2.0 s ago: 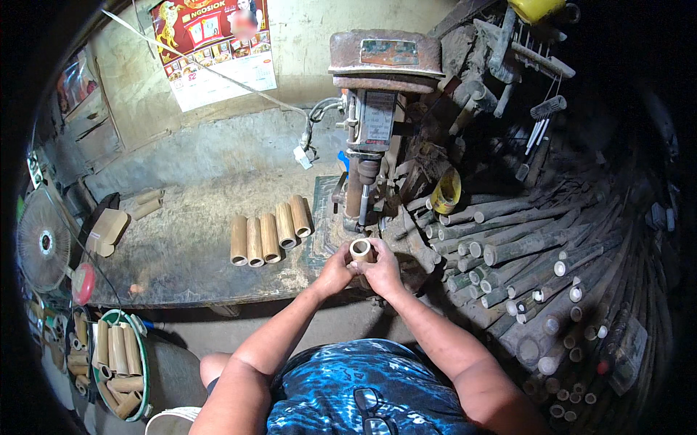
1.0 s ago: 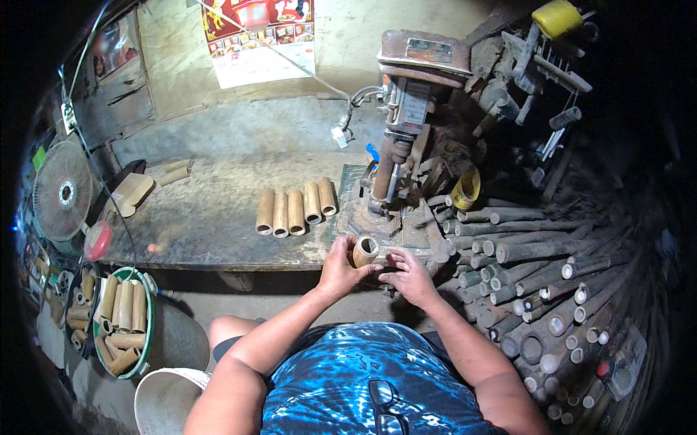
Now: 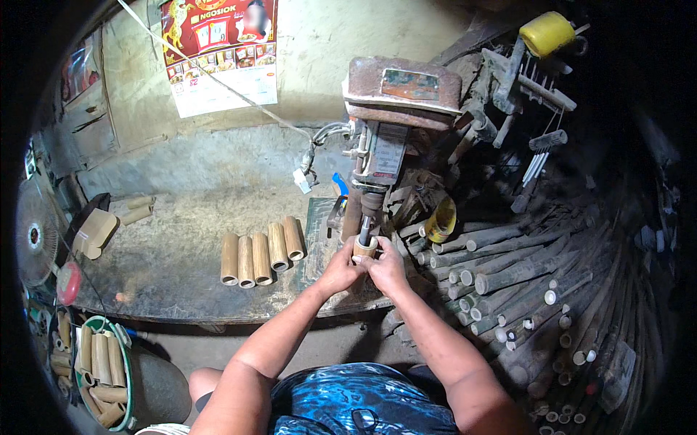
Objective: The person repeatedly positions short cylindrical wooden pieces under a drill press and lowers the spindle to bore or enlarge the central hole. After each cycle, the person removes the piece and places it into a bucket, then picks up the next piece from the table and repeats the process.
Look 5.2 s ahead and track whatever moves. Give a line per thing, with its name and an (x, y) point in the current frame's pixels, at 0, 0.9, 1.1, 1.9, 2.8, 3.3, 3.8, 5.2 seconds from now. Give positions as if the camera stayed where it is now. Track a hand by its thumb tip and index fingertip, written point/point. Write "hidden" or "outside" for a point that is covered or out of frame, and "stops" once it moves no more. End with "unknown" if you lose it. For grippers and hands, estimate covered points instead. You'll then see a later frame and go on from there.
short bamboo tube: (364, 252) (358, 240) (366, 239) (363, 239) (270, 305) outside hidden hidden
short bamboo tube: (229, 259) (229, 259) (229, 259) (229, 259) (229, 259) (229, 259) (229, 259) (348, 268)
left hand: (366, 264)/(365, 239) (358, 249)/(351, 224) (365, 245)/(358, 218) (362, 245)/(353, 218) (263, 287)/(240, 267) (155, 434)/(142, 425) (210, 290)/(192, 280) (349, 280)/(346, 253)
right hand: (355, 258)/(366, 242) (348, 244)/(361, 232) (355, 242)/(367, 227) (352, 241)/(365, 229) (364, 311)/(366, 299) (381, 317)/(383, 310) (386, 325)/(388, 318) (343, 275)/(358, 253)

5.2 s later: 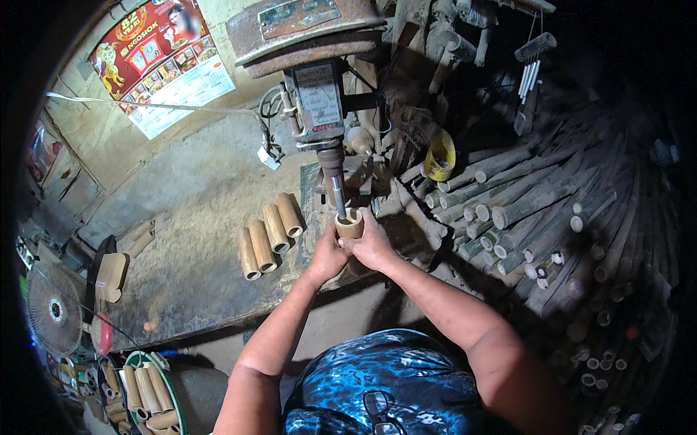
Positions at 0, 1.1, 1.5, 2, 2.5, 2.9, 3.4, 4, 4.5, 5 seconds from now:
short bamboo tube: (350, 232) (336, 214) (338, 208) (343, 205) (346, 202) (347, 206) (342, 207) (334, 200) (336, 195) (344, 196)
left hand: (352, 244)/(342, 217) (332, 226)/(321, 194) (334, 220)/(328, 192) (340, 216)/(331, 187) (344, 212)/(334, 183) (346, 218)/(338, 193) (340, 221)/(329, 193) (330, 216)/(319, 187) (334, 208)/(327, 182) (342, 207)/(334, 182)
right hand: (342, 242)/(353, 215) (323, 223)/(339, 199) (326, 218)/(340, 193) (328, 213)/(345, 190) (336, 211)/(352, 186) (337, 216)/(352, 189) (332, 219)/(346, 189) (319, 213)/(338, 191) (321, 206)/(340, 185) (330, 203)/(349, 177)

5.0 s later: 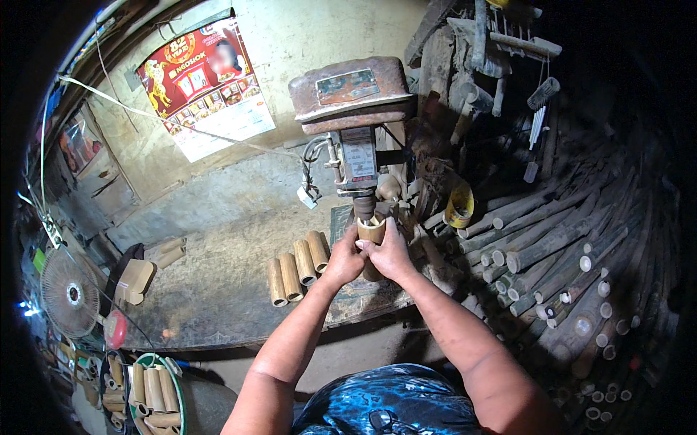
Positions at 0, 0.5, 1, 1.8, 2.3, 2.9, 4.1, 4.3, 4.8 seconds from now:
short bamboo tube: (371, 238) (373, 238) (367, 240) (358, 233) (363, 230) (373, 233) (361, 235) (363, 234) (373, 236)
left hand: (369, 248)/(363, 225) (370, 250)/(364, 226) (368, 254)/(359, 226) (356, 246)/(349, 222) (362, 242)/(356, 219) (373, 245)/(364, 219) (358, 248)/(350, 225) (359, 249)/(354, 225) (370, 249)/(364, 225)

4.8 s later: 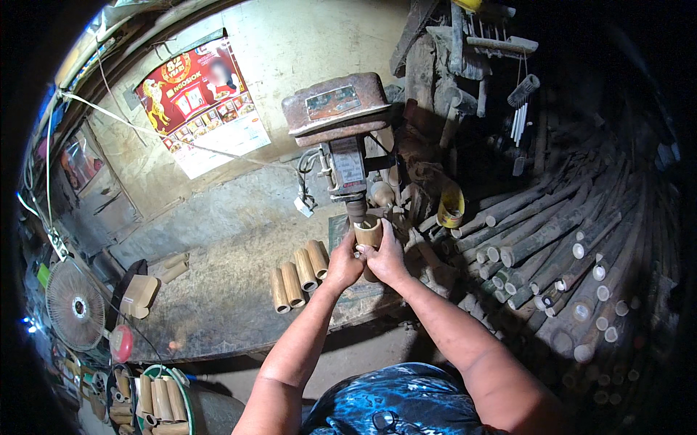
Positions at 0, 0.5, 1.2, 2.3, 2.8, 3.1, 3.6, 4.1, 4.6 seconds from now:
short bamboo tube: (368, 239) (357, 237) (366, 240) (371, 245) (371, 291) (382, 311) (371, 266) (364, 257) (364, 252)
left hand: (366, 252)/(359, 230) (358, 248)/(351, 225) (365, 252)/(359, 230) (369, 256)/(362, 234) (378, 304)/(361, 280) (371, 330)/(374, 305) (377, 283)/(363, 260) (371, 274)/(358, 252) (368, 269)/(356, 246)
right hand: (359, 246)/(381, 217) (348, 245)/(371, 215) (359, 249)/(375, 223) (361, 254)/(377, 232) (388, 278)/(378, 291) (377, 298)/(370, 300) (361, 278)/(369, 257) (354, 270)/(367, 247) (354, 265)/(364, 242)

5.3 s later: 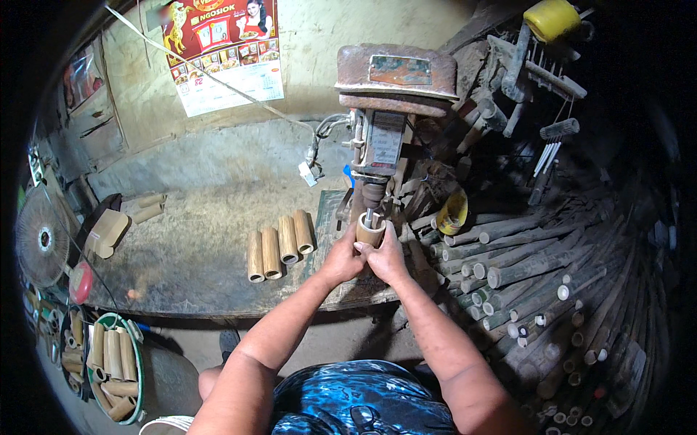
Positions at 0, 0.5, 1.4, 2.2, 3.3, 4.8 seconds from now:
short bamboo tube: (369, 234) (372, 236) (360, 234) (363, 226) (370, 232) (365, 217)
left hand: (367, 251)/(361, 220) (369, 253)/(363, 223) (360, 251)/(350, 221) (359, 244)/(353, 214) (368, 246)/(359, 217) (359, 233)/(352, 205)
right hand: (356, 244)/(374, 224) (360, 246)/(379, 221) (348, 245)/(368, 224) (349, 235)/(369, 218) (359, 241)/(379, 218) (352, 226)/(374, 211)

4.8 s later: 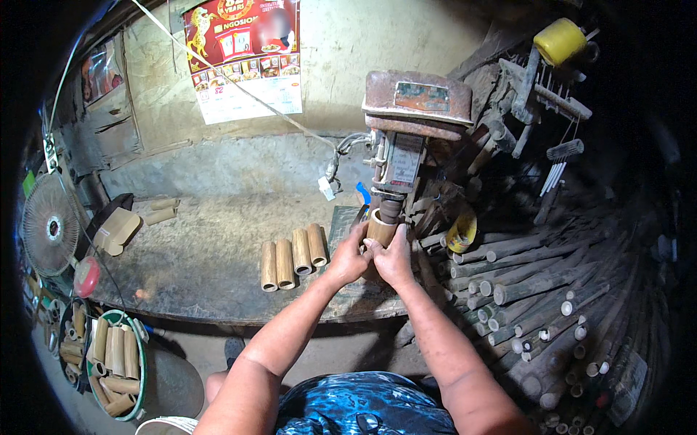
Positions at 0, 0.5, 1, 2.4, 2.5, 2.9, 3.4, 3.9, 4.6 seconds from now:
short bamboo tube: (379, 233) (387, 245) (374, 246) (441, 289) (447, 290) (465, 308) (457, 303) (372, 279) (376, 239)
left hand: (372, 248)/(367, 221) (381, 260)/(377, 231) (367, 262)/(360, 233) (307, 362)/(303, 343) (303, 367)/(300, 349) (298, 382)/(301, 369) (303, 383)/(302, 369) (377, 300)/(364, 267) (374, 250)/(368, 220)
right hand: (367, 241)/(388, 227) (376, 252)/(402, 226) (362, 254)/(389, 229) (430, 297)/(443, 274) (436, 299)/(450, 275) (460, 317)/(470, 288) (451, 312)/(464, 286) (360, 284)/(372, 267) (366, 242)/(385, 230)

